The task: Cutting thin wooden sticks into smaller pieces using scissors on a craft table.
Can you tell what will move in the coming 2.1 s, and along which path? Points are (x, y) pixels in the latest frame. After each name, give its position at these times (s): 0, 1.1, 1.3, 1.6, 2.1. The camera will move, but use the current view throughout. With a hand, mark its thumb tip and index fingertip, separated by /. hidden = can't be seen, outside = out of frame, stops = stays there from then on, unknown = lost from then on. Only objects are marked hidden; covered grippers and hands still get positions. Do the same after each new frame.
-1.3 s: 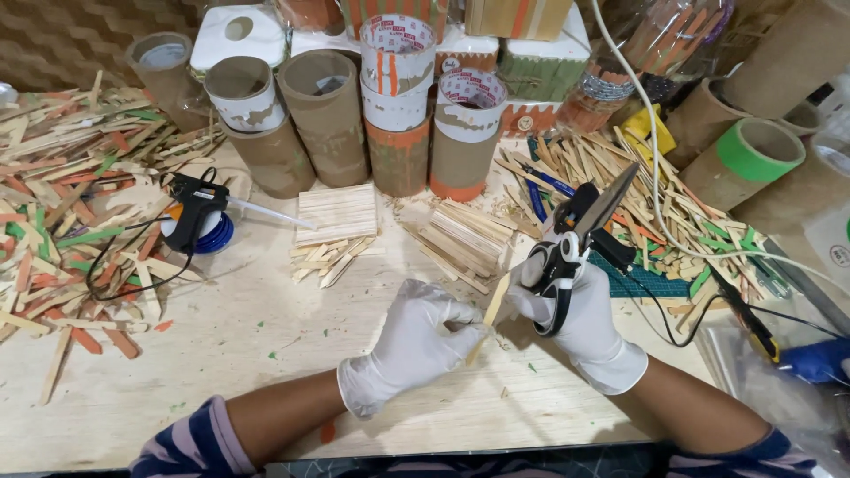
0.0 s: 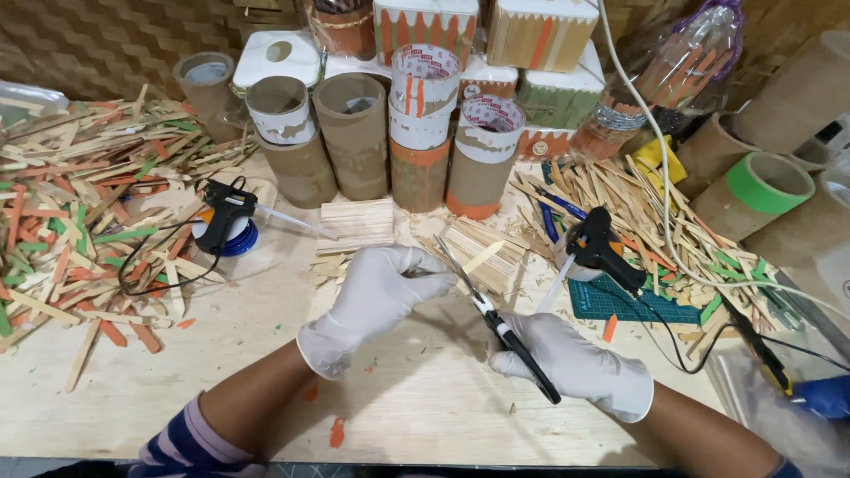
black and white scissors: (489, 311) (479, 318) (470, 321) stops
thin wooden stick: (467, 267) (455, 280) (445, 287) stops
left hand: (451, 280)/(450, 276) (448, 291)/(446, 293) (440, 300)/(443, 305) (438, 300)/(441, 307) (435, 296)/(434, 307)
right hand: (488, 361)/(507, 355) (479, 366)/(504, 366) (471, 366)/(494, 382) (471, 359)/(504, 391) (470, 359)/(501, 364)

